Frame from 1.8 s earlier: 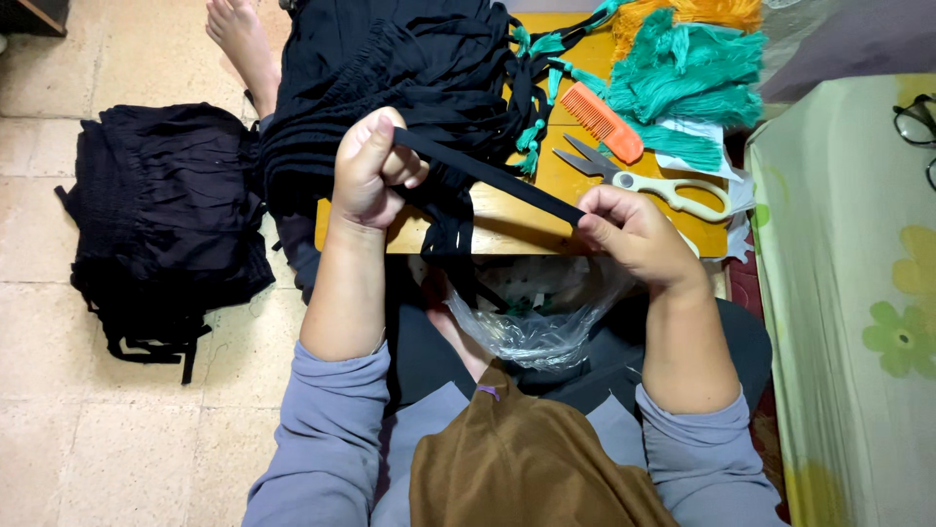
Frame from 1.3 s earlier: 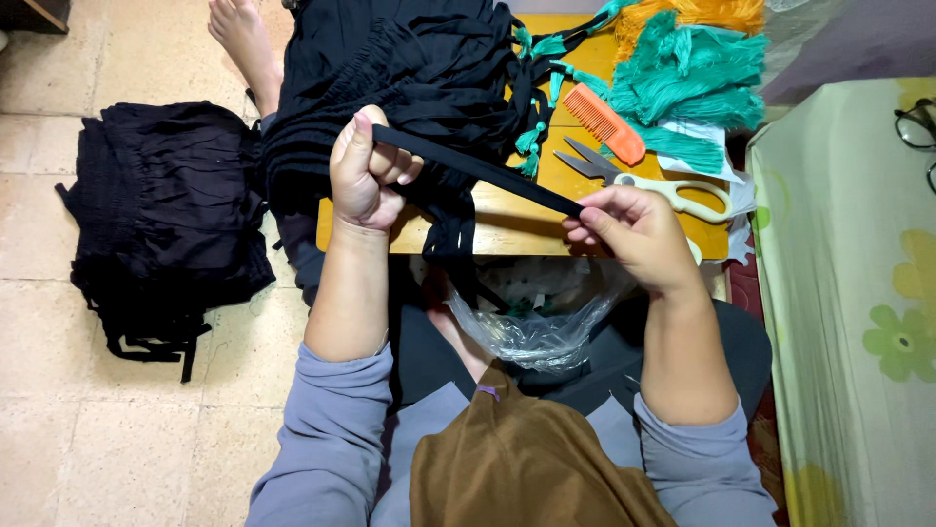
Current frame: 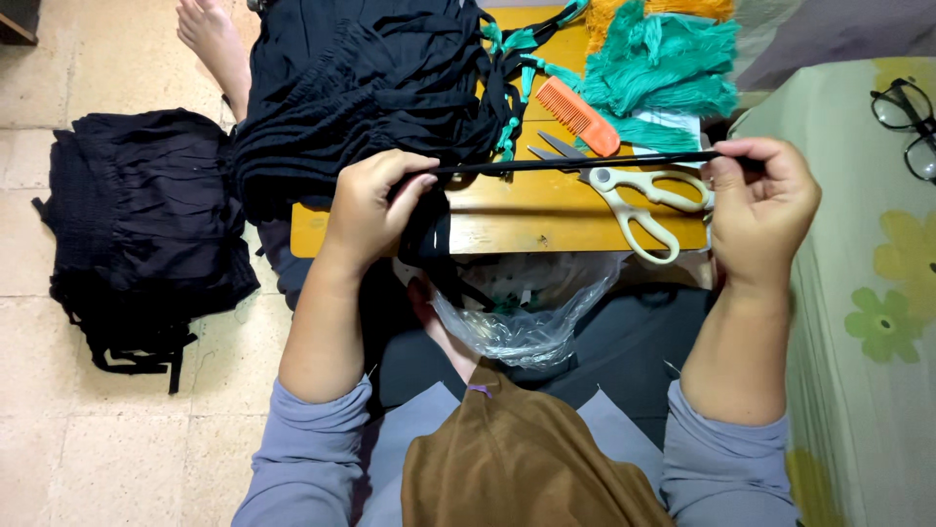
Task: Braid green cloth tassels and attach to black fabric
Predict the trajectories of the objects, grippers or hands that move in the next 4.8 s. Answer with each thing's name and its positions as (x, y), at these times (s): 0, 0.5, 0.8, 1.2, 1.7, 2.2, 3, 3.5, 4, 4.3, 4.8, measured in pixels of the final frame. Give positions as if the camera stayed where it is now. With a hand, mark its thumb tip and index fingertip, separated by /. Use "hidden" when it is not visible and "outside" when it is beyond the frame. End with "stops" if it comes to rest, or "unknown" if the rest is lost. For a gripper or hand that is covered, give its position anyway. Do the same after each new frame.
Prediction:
black fabric drawstring: (563, 164) (596, 167) (620, 178) (534, 194) (492, 211) (677, 60) (571, 90) (578, 90) stops
white-handled scissors: (616, 187) (616, 187) (616, 187) (616, 187) (616, 187) (621, 189) (641, 200) (636, 209) (632, 207) (622, 170) (587, 148)
left hand: (428, 175)/(436, 164) (580, 229)/(574, 137) (648, 197)/(594, 195) (732, 170)/(701, 185) (704, 153)/(684, 158) (658, 82)/(621, 109) (547, 104)/(545, 121) (557, 104)/(551, 123) (558, 104)/(552, 125) (567, 102)/(557, 124) (560, 106)/(553, 127)
right hand: (722, 154)/(725, 149) (749, 129)/(745, 140) (747, 150)/(748, 162) (750, 171)/(791, 131) (753, 140)/(793, 117) (641, 223)/(647, 176) (638, 273)/(651, 204) (633, 278)/(643, 208) (632, 277)/(639, 204) (608, 218)/(630, 167) (591, 183)/(602, 141)

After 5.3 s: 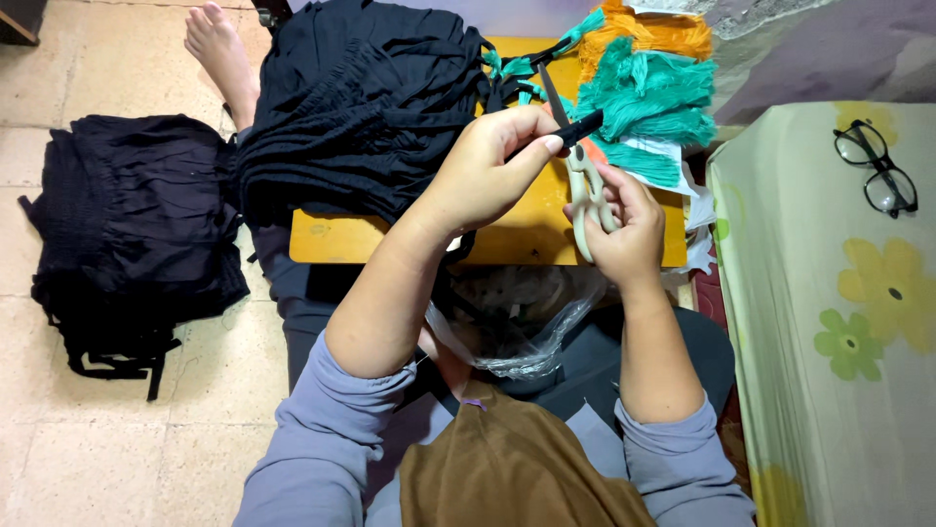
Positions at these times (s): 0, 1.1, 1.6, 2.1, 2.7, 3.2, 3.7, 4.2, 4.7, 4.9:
black fabric drawstring: (578, 129) (560, 110) (569, 119) (569, 120) (575, 115) (585, 112) (583, 114) (581, 116) (591, 102) (591, 100)
white-handled scissors: (581, 173) (604, 199) (593, 200) (587, 199) (588, 197) (594, 195) (590, 195) (589, 198) (599, 192) (599, 192)
left hand: (555, 140)/(564, 153) (541, 120)/(547, 136) (545, 128)/(533, 150) (542, 133)/(547, 147) (552, 125)/(542, 145) (564, 122)/(555, 144) (555, 128)/(560, 142) (551, 129)/(555, 144) (565, 109)/(549, 136) (563, 109)/(548, 136)
right hand: (564, 205)/(595, 166) (605, 254)/(586, 188) (592, 255)/(579, 191) (576, 252)/(574, 193) (582, 251)/(582, 197) (588, 254)/(580, 196) (583, 254)/(575, 195) (580, 256)/(575, 197) (586, 258)/(596, 188) (586, 257)/(597, 186)

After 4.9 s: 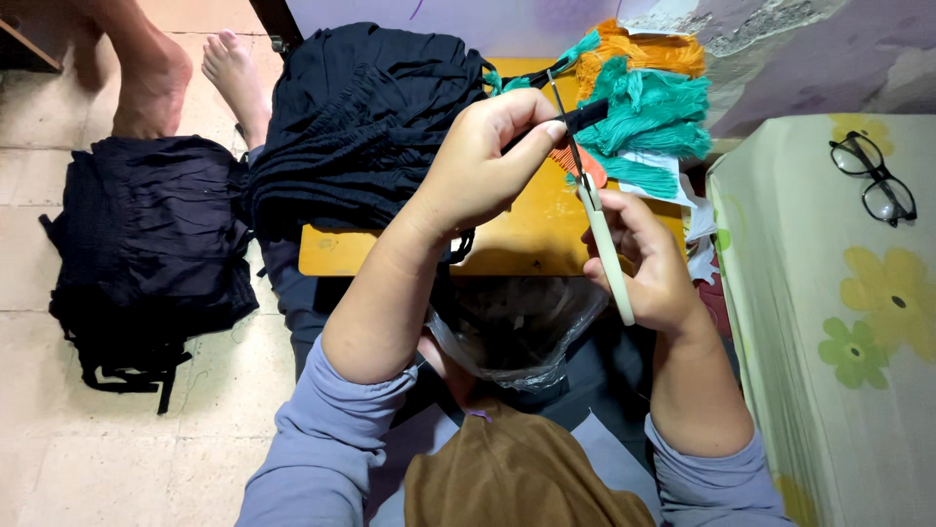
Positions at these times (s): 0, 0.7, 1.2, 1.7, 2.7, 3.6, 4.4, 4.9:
black fabric drawstring: (584, 119) (583, 123) (580, 128) (560, 185) (562, 206) (520, 191) stops
white-handled scissors: (594, 205) (585, 206) (579, 212) (571, 246) (573, 247) (582, 206) (547, 199) (547, 199)
left hand: (557, 127)/(543, 152) (559, 129)/(547, 155) (554, 136)/(546, 157) (548, 191)/(554, 202) (555, 202)/(566, 211) (518, 186)/(522, 192) (519, 189)/(526, 197) (513, 198)/(524, 204)
right hand: (585, 268)/(594, 200) (582, 270)/(588, 203) (575, 270)/(580, 211) (569, 280)/(567, 249) (569, 284)/(565, 264) (622, 269)/(616, 202) (579, 176)/(580, 170) (560, 180)/(562, 174)

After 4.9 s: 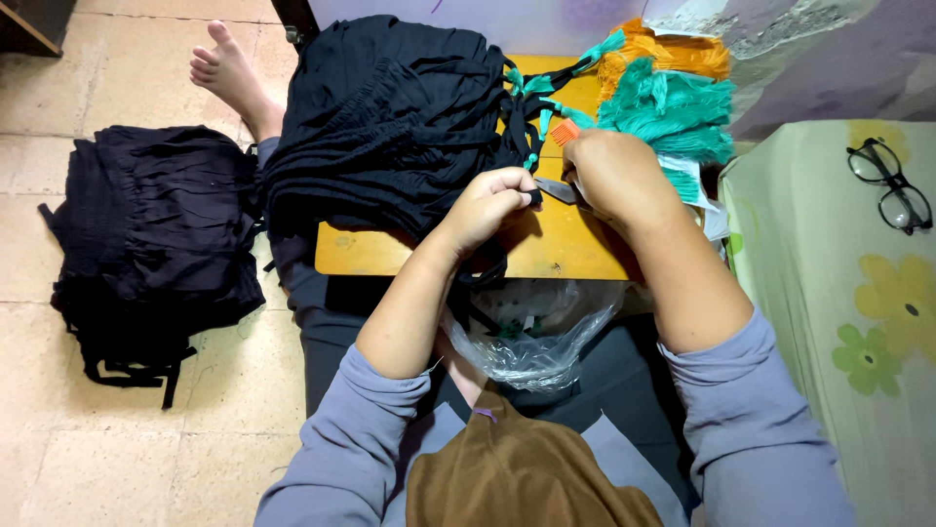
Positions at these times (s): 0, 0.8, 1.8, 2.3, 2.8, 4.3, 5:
black fabric drawstring: (534, 195) (532, 177) (536, 178) (537, 180) (534, 176) (516, 256) (517, 257)
thick bundle of green threads: (677, 183) (677, 183) (634, 165) (641, 161) (680, 149) (509, 158) (505, 167)
left hand: (528, 197)/(539, 202) (529, 183)/(541, 187) (532, 187)/(543, 189) (533, 189)/(544, 193) (529, 183)/(542, 176) (507, 149)/(532, 157) (517, 166)/(530, 156)
right hand: (575, 179)/(577, 173) (557, 272)/(560, 260) (642, 184)/(642, 164) (647, 171)/(651, 155) (682, 115)/(671, 113) (580, 174)/(567, 154) (602, 139)/(599, 151)

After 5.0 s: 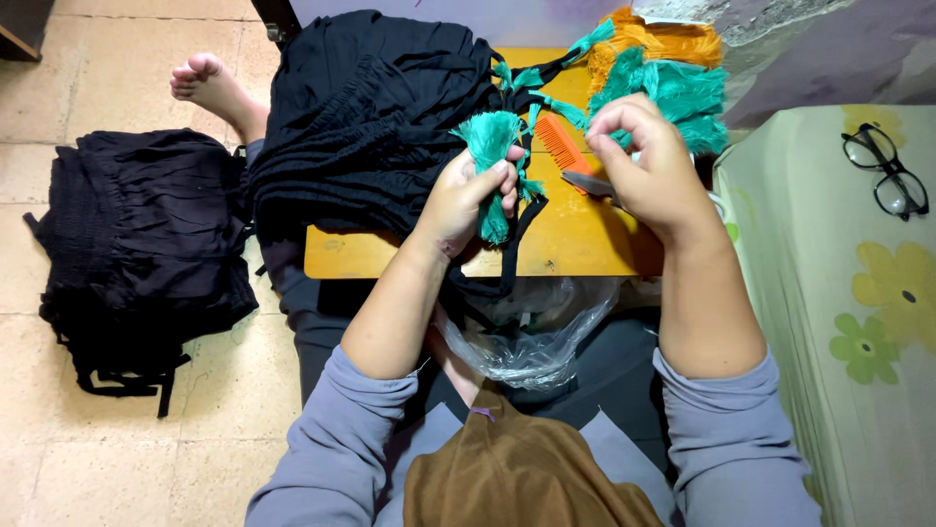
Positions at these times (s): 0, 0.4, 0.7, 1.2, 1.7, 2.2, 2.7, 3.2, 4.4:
thin bunch of green threads: hidden hidden hidden hidden hidden hidden hidden (541, 149) (564, 221)
left hand: (508, 164)/(521, 153) (486, 147)/(518, 143) (517, 174)/(530, 179) (496, 162)/(514, 140) (514, 171)/(524, 159) (505, 164)/(520, 156) (504, 164)/(518, 158) (493, 158)/(501, 131) (498, 167)/(507, 157)
right hand: (594, 134)/(591, 146) (508, 165)/(506, 169) (539, 130)/(548, 111) (534, 151)/(531, 157) (519, 168)/(517, 174) (516, 173)/(521, 179) (518, 168)/(523, 175) (534, 162)/(549, 169) (549, 169)/(539, 162)

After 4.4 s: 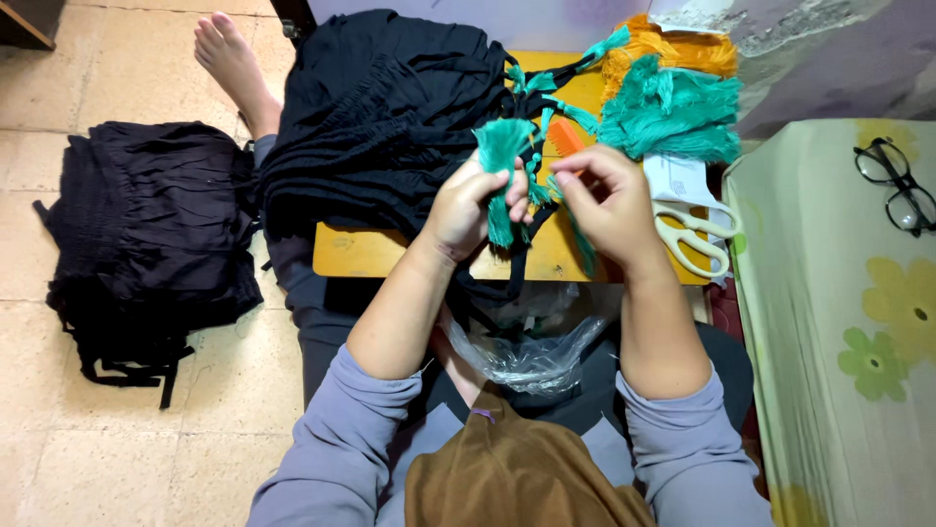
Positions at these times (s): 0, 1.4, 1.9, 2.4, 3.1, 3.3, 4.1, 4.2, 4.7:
thick bundle of green threads: (500, 176) (521, 189) (502, 178) (486, 174) (534, 145) (570, 149) (672, 171) stops
thin bunch of green threads: hidden hidden (554, 174) (694, 224) (635, 260) (621, 269) (600, 207) (615, 200) (578, 185)
left hand: (510, 170)/(520, 161) (527, 182)/(539, 152) (500, 154)/(512, 151) (496, 147)/(485, 174) (555, 148)/(567, 136) (552, 134)/(561, 116) (530, 158)/(541, 143) (527, 160)/(534, 144) (586, 169)/(596, 176)
right hand: (561, 174)/(551, 167) (531, 172)/(535, 176) (557, 160)/(551, 165) (683, 228)/(688, 228) (529, 209)/(544, 166) (602, 178)/(583, 156) (611, 219)/(619, 218) (621, 206)/(622, 207) (587, 192)/(587, 188)

